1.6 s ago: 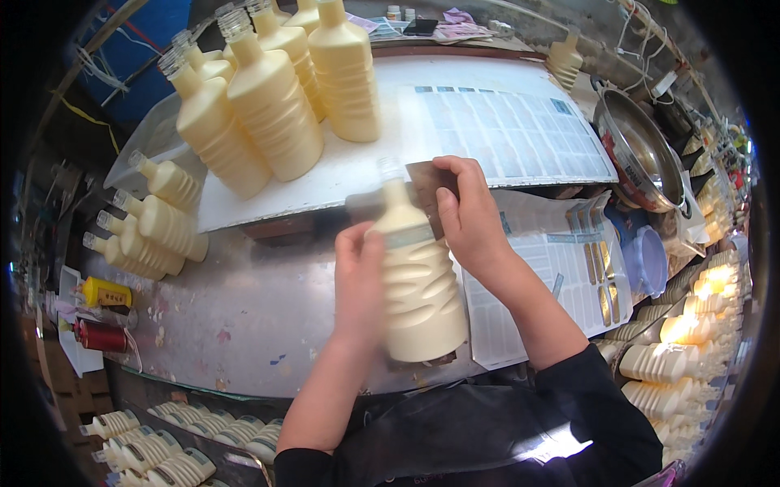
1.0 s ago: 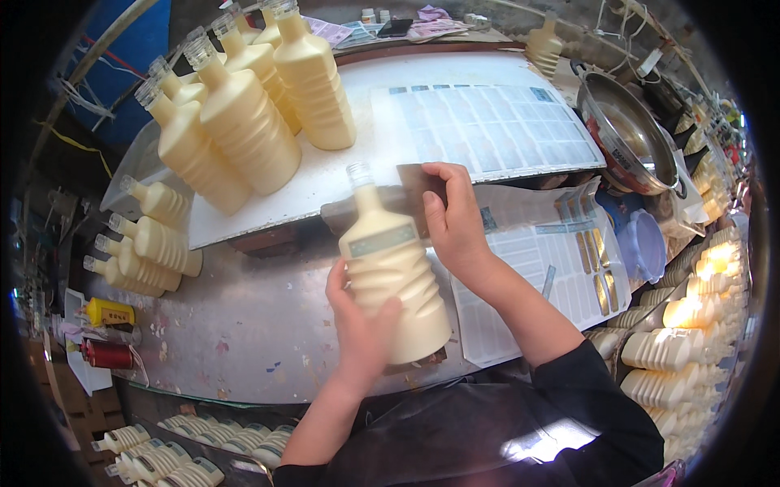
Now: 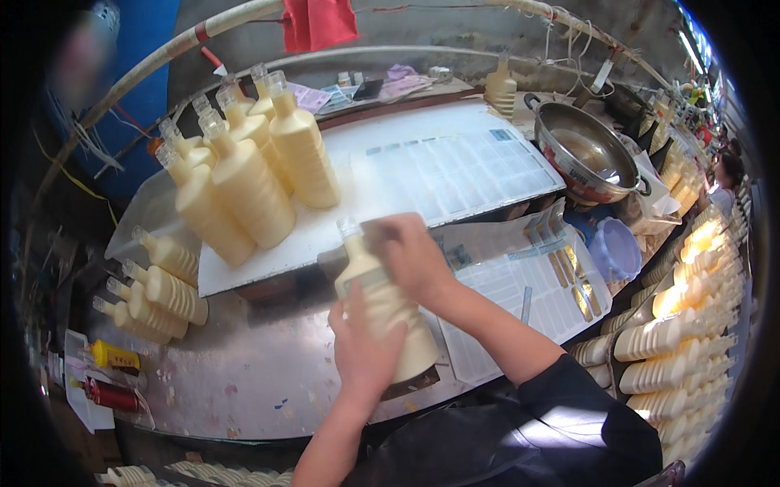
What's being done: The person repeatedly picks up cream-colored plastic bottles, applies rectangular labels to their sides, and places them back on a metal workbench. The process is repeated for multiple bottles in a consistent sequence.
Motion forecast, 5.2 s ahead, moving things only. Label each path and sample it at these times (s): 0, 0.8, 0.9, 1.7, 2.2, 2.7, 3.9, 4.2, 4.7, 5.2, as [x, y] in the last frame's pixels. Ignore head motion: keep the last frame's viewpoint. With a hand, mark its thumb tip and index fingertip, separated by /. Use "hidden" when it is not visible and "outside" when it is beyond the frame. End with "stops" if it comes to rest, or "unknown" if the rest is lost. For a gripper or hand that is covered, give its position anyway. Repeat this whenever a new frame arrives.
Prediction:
cream ribbed bottle: [385, 307] [374, 289] [373, 283] [375, 315] [378, 315] [377, 313] [377, 304] stops
brown scraper card: [377, 237] hidden hidden [497, 198] [500, 206] [491, 196] [469, 333] [456, 382] [449, 386] [445, 386]
blue rectangular label: [500, 134] [500, 134] [500, 134] [500, 134] [500, 134] [472, 148] [425, 301] [402, 362] stops
left hand: [402, 324]/[350, 282] [379, 317]/[364, 298] [381, 319]/[353, 294] [386, 335]/[324, 294] [391, 339]/[326, 298] [387, 337]/[327, 294] [386, 352]/[350, 328] [382, 360]/[348, 332] [386, 365]/[349, 334] [388, 362]/[348, 332]
right hand: [388, 244]/[383, 222] [333, 326]/[329, 317] [335, 313]/[334, 306] [490, 162]/[490, 162] [486, 167]/[479, 166] [484, 164]/[479, 165] [423, 368]/[411, 360] [424, 353]/[427, 319] [411, 356]/[424, 316] [410, 356]/[424, 315]

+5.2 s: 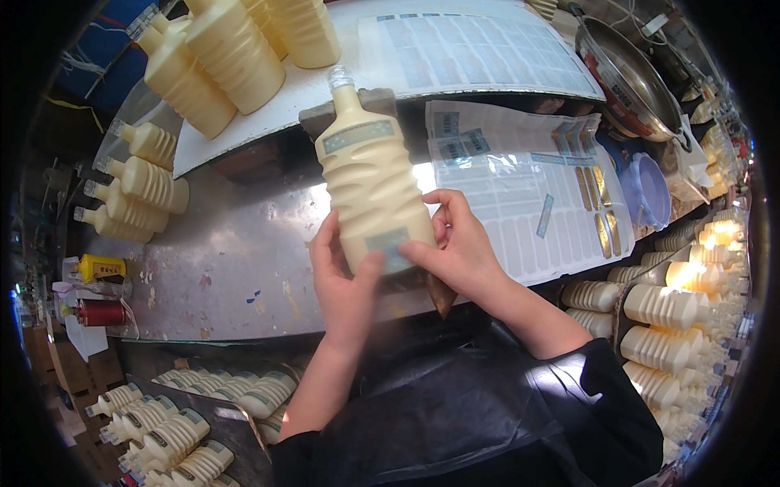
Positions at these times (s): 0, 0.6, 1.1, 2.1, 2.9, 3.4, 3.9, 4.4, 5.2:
cream ribbed bottle: [373, 183] [374, 182] [374, 181] [375, 180] [375, 178] [382, 181] [381, 181] [393, 176] [377, 195]
brown scraper card: [441, 293] [442, 294] [447, 292] hidden [419, 227] [425, 231] [431, 234] [422, 242] [406, 257]
blue rectangular label: [389, 248] [389, 249] [389, 250] [381, 246] [398, 253] [392, 245] [389, 251] [368, 246] [283, 459]
left hand: [377, 253]/[333, 212] [378, 253]/[334, 212] [368, 251]/[335, 211] [355, 255]/[335, 220] [368, 230]/[333, 206] [330, 227]/[337, 206] [365, 238]/[326, 209] [345, 120]/[340, 97] [264, 155]/[250, 168]
right hand: [404, 249]/[427, 202] [405, 250]/[427, 202] [411, 241]/[424, 200] [403, 283]/[379, 271] [435, 232]/[439, 204] [381, 298]/[366, 282] [437, 234]/[441, 205] [393, 298]/[363, 283] [416, 260]/[399, 254]

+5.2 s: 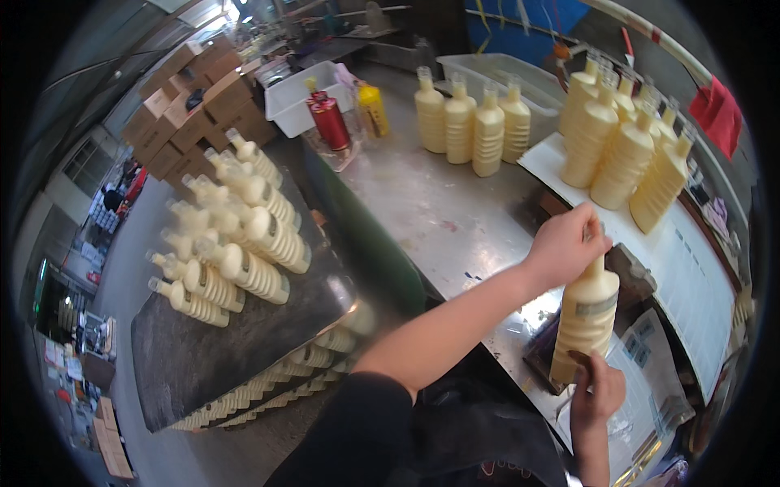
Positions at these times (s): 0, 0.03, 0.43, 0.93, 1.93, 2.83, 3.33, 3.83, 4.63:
cream ribbed bottle: [586, 319] [582, 318] [289, 348] [172, 349] [180, 302] hidden hidden hidden hidden
brown scraper card: [581, 363] [588, 361] [587, 311] [578, 239] [584, 304] [585, 361] [580, 385] [573, 446] [553, 471]
blue rectangular label: [454, 376] [446, 377] [342, 379] [200, 349] hidden hidden hidden hidden hidden
cream ribbed bottle: [489, 136] [489, 136] [489, 136] [489, 136] [489, 136] [518, 221] [585, 320] [576, 307] [580, 303]
blue strip label: [619, 431] [619, 431] [619, 431] [619, 431] [619, 431] [619, 431] [619, 431] [619, 431] [593, 423]
left hand: [605, 242]/[588, 234] [598, 245]/[579, 240] [234, 302]/[226, 308] [138, 322]/[137, 332] [388, 115]/[376, 94] [540, 135]/[544, 130] [598, 314]/[604, 261] [579, 315]/[582, 263] [585, 305]/[586, 267]
right hand: [578, 370]/[586, 358] [588, 364]/[599, 351] [591, 308]/[600, 282] [580, 231]/[580, 214] [591, 308]/[593, 276] [591, 334]/[585, 329] [593, 337]/[594, 326] [596, 426]/[597, 426] [584, 456]/[601, 440]

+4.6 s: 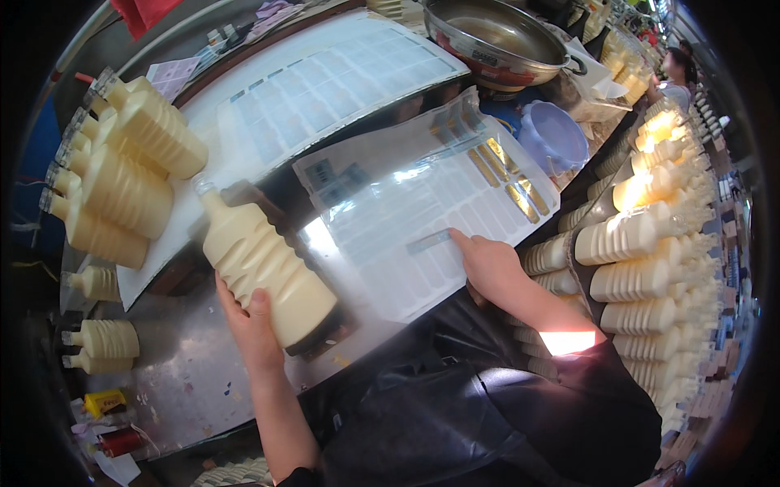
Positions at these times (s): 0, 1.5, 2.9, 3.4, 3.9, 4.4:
brown scraper card: [477, 293] [511, 271] [307, 255] [311, 258] stops
cream ribbed bottle: [266, 270] [269, 271] [278, 277] [279, 275] [283, 273] [288, 270]
gold strip label: [483, 168] [477, 240] [242, 243] stops
left hand: [255, 286]/[224, 264] [259, 286]/[227, 262] [227, 255]/[224, 238] [218, 245]/[220, 236] [231, 242]/[224, 238] [233, 240]/[225, 238]
right hand: [470, 253]/[456, 228] [502, 245]/[503, 262] [263, 222]/[271, 223] [256, 229]/[261, 215] [252, 234]/[263, 214] [259, 227]/[263, 212]

